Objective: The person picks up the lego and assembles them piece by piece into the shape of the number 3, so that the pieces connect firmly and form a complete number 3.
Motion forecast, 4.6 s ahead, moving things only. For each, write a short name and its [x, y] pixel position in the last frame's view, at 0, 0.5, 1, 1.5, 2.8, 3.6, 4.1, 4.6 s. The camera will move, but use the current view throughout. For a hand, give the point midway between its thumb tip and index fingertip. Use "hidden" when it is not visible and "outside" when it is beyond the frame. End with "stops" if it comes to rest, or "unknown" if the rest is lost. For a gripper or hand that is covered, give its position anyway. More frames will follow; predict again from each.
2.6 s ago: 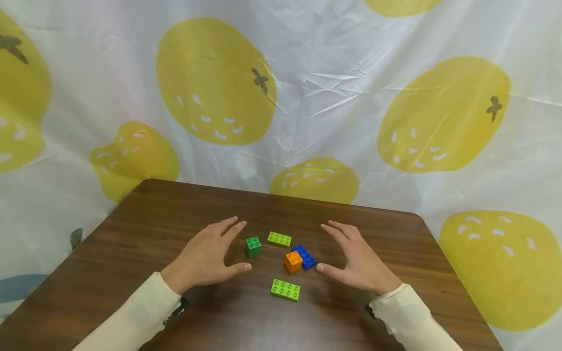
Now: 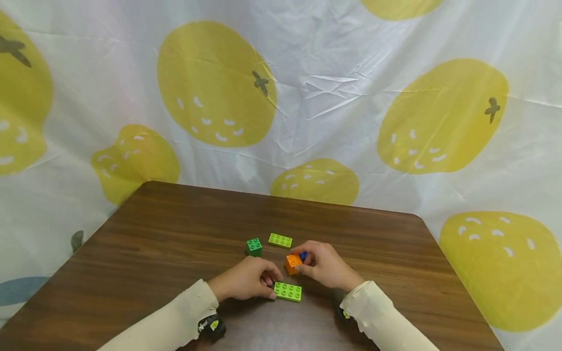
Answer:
orange square lego brick: [293, 264] [292, 265] [294, 265] [296, 270] [297, 281] [296, 284] stops
right hand: [296, 256] [295, 258] [296, 258] [298, 262] [298, 274] [297, 278] stops

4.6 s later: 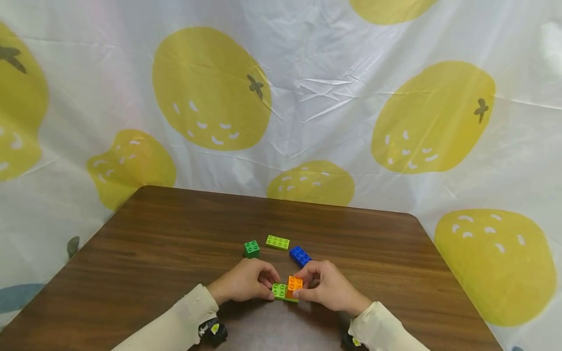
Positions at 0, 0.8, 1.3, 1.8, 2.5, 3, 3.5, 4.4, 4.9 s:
right hand: [297, 282] [296, 282] [298, 269] [303, 256] [304, 250] [306, 254] stops

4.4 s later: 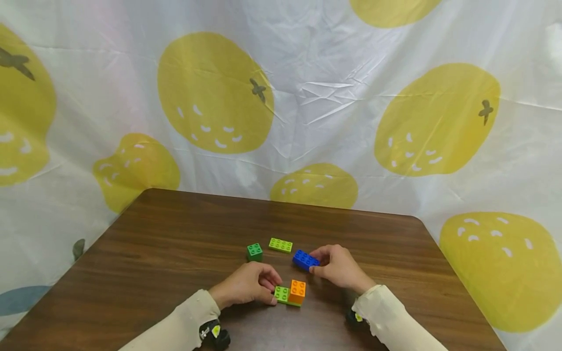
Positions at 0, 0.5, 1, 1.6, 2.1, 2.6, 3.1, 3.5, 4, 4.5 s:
blue rectangular lego brick: [306, 260] [304, 260] [299, 261] [297, 265] [294, 273] [292, 281] stops
right hand: [311, 259] [310, 259] [305, 260] [303, 264] [301, 270] [300, 277] stops

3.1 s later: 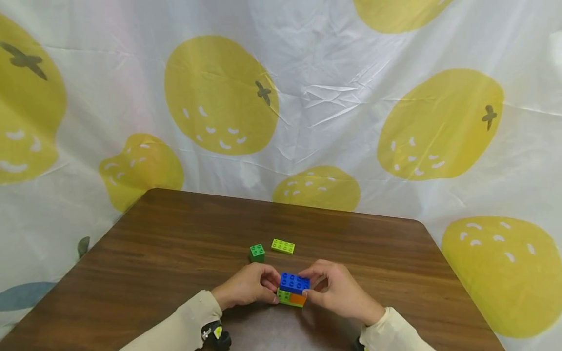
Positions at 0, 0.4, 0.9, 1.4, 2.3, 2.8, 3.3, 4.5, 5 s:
left hand: [282, 288] [284, 284] [285, 277] stops
right hand: [302, 280] [302, 280] [302, 280] [302, 280] [301, 280] [303, 272] [300, 258] [272, 237] [268, 238]

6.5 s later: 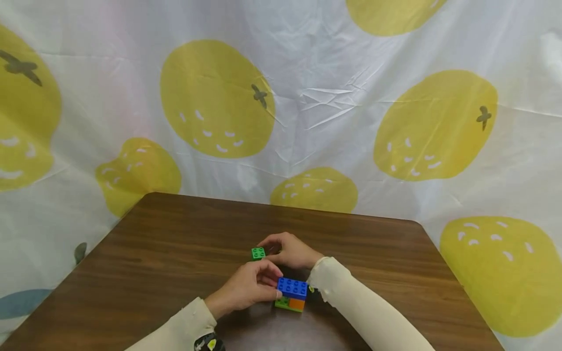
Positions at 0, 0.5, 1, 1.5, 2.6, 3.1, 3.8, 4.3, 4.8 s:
green square lego brick: [258, 254] [265, 252] [273, 251] [280, 252] [297, 265] [303, 271] [301, 278] stops
right hand: [266, 250] [271, 248] [277, 246] [285, 245] [301, 257] [307, 263] [305, 270] [305, 273] [305, 275]

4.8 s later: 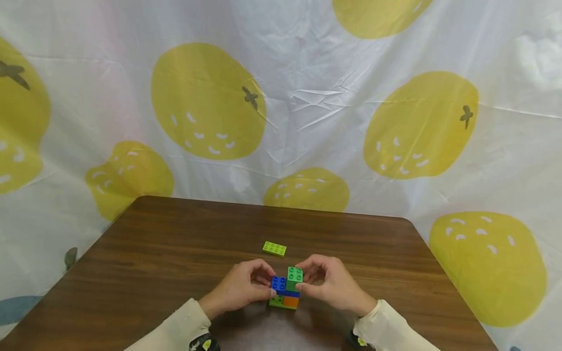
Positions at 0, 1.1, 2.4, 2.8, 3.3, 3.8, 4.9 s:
right hand: [298, 273] [297, 276] [296, 269] [296, 260] [294, 243] [286, 235] [279, 234]

